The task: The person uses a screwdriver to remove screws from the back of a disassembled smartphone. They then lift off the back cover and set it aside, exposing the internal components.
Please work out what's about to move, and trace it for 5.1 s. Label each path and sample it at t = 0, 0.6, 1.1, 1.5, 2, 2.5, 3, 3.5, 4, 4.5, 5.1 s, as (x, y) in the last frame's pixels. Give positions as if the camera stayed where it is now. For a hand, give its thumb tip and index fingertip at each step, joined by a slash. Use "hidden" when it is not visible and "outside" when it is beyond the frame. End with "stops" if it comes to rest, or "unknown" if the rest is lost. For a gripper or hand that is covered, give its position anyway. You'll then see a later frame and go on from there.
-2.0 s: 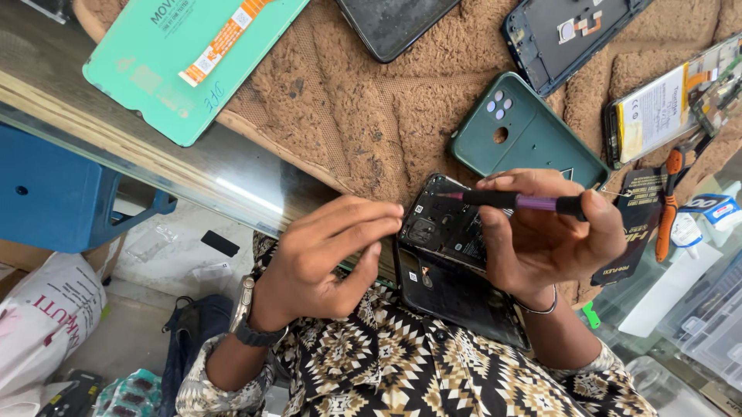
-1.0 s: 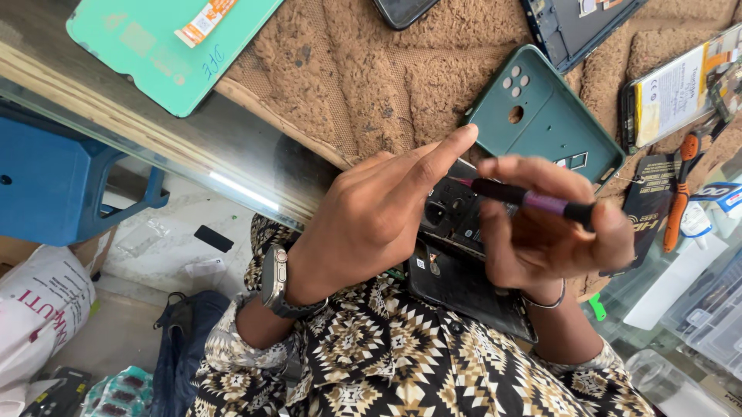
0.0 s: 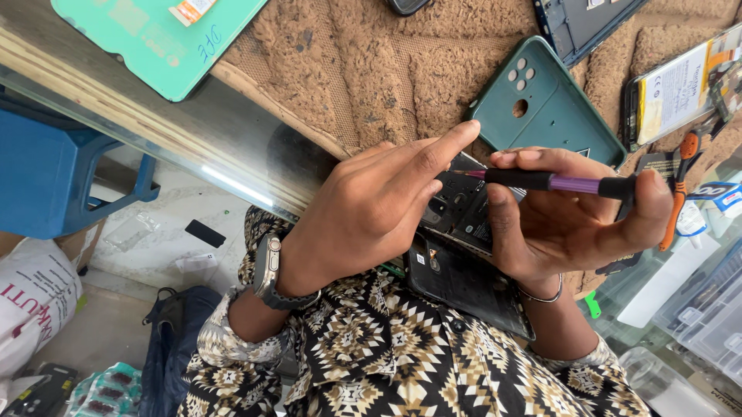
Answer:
purple and black screwdriver: (548, 182) (689, 213) (690, 195) (691, 209) (543, 175) (531, 186) (528, 182) (534, 190) (546, 173) (534, 169) (537, 179)
left hand: (441, 188)/(465, 123) (442, 231)/(476, 184) (544, 149)/(540, 146) (527, 145)/(509, 137) (530, 42)/(514, 32) (522, 49)/(493, 46) (493, 36)/(481, 43) (485, 22)/(481, 33) (486, 32)/(489, 40) (498, 54)/(494, 49) (429, 142)/(455, 144)
right hand: (496, 192)/(645, 191) (633, 207)/outside (620, 181)/outside (627, 187)/outside (485, 181)/(640, 180) (471, 193)/(612, 195) (494, 186)/(601, 177) (496, 194)/(617, 208) (508, 180)/(634, 181) (492, 179)/(619, 171) (489, 181)/(635, 180)

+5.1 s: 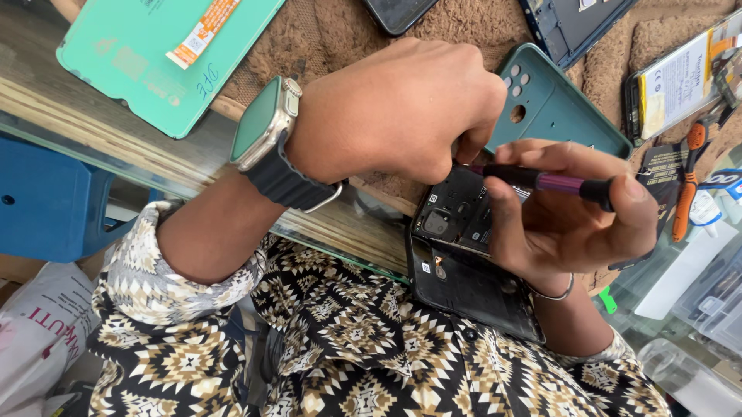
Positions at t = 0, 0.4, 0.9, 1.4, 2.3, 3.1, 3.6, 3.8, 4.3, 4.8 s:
purple and black screwdriver: (540, 181) (536, 186) (549, 178) (548, 178) (546, 174) (557, 172) (580, 179) (579, 171) (673, 165) (558, 199)
left hand: (430, 148)/(456, 148) (440, 147)/(455, 146) (440, 147)/(453, 147) (435, 149)/(455, 148) (431, 153)/(456, 147) (426, 146)/(452, 145) (434, 150)/(449, 149) (448, 157)/(458, 147) (496, 140)/(486, 133) (432, 148)/(430, 132)
right hand: (492, 183)/(638, 180) (500, 191)/(631, 205) (507, 185)/(650, 190) (495, 186)/(652, 191) (495, 178)/(651, 177) (504, 180)/(660, 186) (522, 180)/(691, 206) (525, 179)/(690, 199) (603, 162)/outside (510, 192)/(663, 213)

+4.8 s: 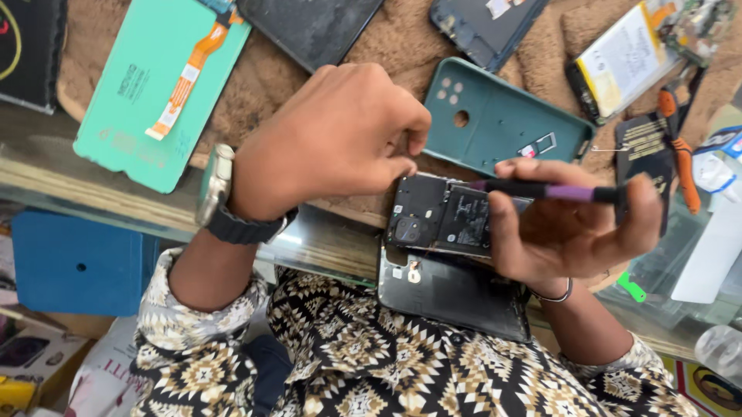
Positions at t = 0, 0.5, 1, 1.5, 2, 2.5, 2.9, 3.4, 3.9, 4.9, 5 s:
purple and black screwdriver: (543, 190) (500, 219) (499, 219) (501, 216) (501, 214) (488, 230) (491, 221) (487, 207) (485, 203) (491, 197) (492, 207)
left hand: (410, 163)/(407, 149) (409, 161)/(408, 156) (429, 150)/(420, 143) (428, 148)/(421, 142) (430, 146)/(424, 140) (434, 145)/(430, 134) (433, 146)/(429, 133) (431, 144)/(436, 128) (436, 151)/(440, 125) stops
right hand: (500, 192)/(644, 187) (460, 224)/(567, 216) (461, 226)/(565, 212) (475, 215)/(558, 203) (468, 219)/(545, 201) (460, 227)/(541, 234) (464, 224)/(548, 215) (464, 222)/(534, 192) (454, 225)/(533, 195) (465, 216)/(550, 187) (461, 217)/(548, 200)

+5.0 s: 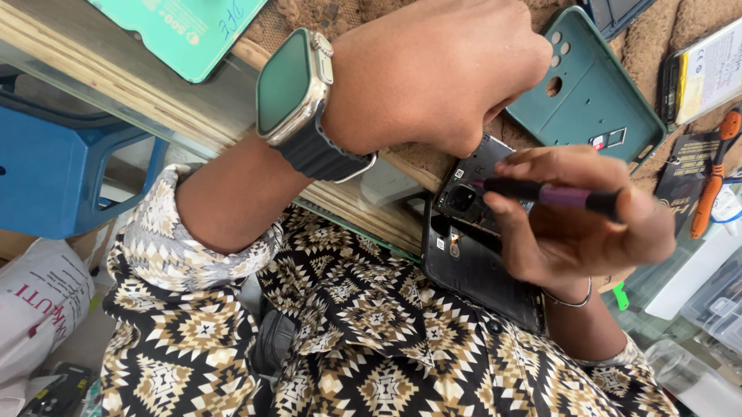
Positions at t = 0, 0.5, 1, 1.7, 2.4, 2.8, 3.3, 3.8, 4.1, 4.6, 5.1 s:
purple and black screwdriver: (543, 193) (549, 185) (564, 169) (576, 168) (580, 169) (604, 164) (697, 147) (645, 183) (533, 226) (525, 234) (507, 253)
left hand: (481, 122)/(491, 93) (478, 120)/(492, 90) (474, 115)/(489, 99) (451, 137)/(465, 130) (442, 144)/(461, 140) (449, 150)/(458, 148) (556, 142)/(542, 120) (546, 84)/(535, 69) (560, 65)/(544, 58) (558, 57)/(545, 58) (554, 56)/(540, 60)
right hand: (491, 199)/(635, 195) (487, 194)/(641, 189) (510, 187)/(668, 166) (521, 191)/(673, 183) (529, 188)/(680, 181) (552, 180)/(692, 180) (675, 148)/(723, 141) (587, 187)/(730, 201) (491, 226)/(623, 236) (475, 233)/(612, 263) (456, 260)/(549, 262)

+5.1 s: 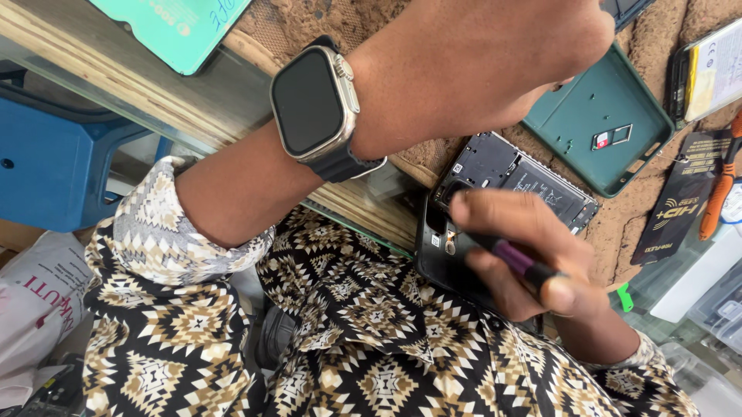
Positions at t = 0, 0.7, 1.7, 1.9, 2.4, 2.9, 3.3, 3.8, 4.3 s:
purple and black screwdriver: (506, 251) (486, 222) (506, 216) (512, 214) (509, 223) (525, 205) (526, 226) (542, 211) (540, 216)
left hand: (558, 50)/(543, 54) (411, 145)/(433, 130) (426, 174)/(492, 137) (436, 185)/(500, 146) (424, 181)/(489, 147) (416, 199)/(489, 155) (412, 195)/(471, 165) (426, 191)/(461, 176) (444, 196)/(491, 144)
right hand: (455, 258)/(547, 261) (441, 234)/(519, 232) (464, 214)/(573, 222) (473, 215)/(593, 221) (473, 214)/(584, 233) (479, 209)/(622, 213) (492, 218)/(614, 245) (500, 209)/(643, 219) (500, 211)/(638, 232)

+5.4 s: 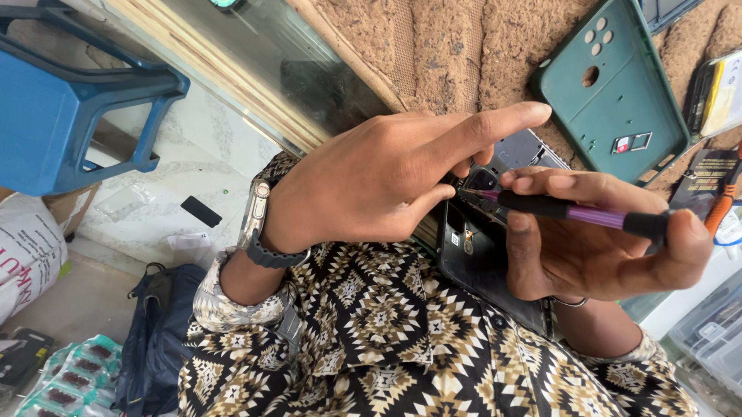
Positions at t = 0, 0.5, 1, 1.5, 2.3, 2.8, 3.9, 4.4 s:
purple and black screwdriver: (568, 211) (591, 218) (646, 207) (732, 199) (576, 252) hidden hidden hidden
left hand: (446, 192)/(533, 107) (464, 202)/(541, 133) (467, 172)/(539, 116) (542, 124)/(680, 92) (423, 196)/(474, 115) (392, 179)/(485, 126) (444, 197)/(510, 105) (447, 205)/(508, 114)
right hand: (517, 211)/(683, 227) (536, 208)/(732, 252) (591, 193)/outside (736, 200)/outside (580, 220)/(595, 202) (516, 208)/(516, 193) (529, 217)/(518, 193) (534, 216)/(517, 193)

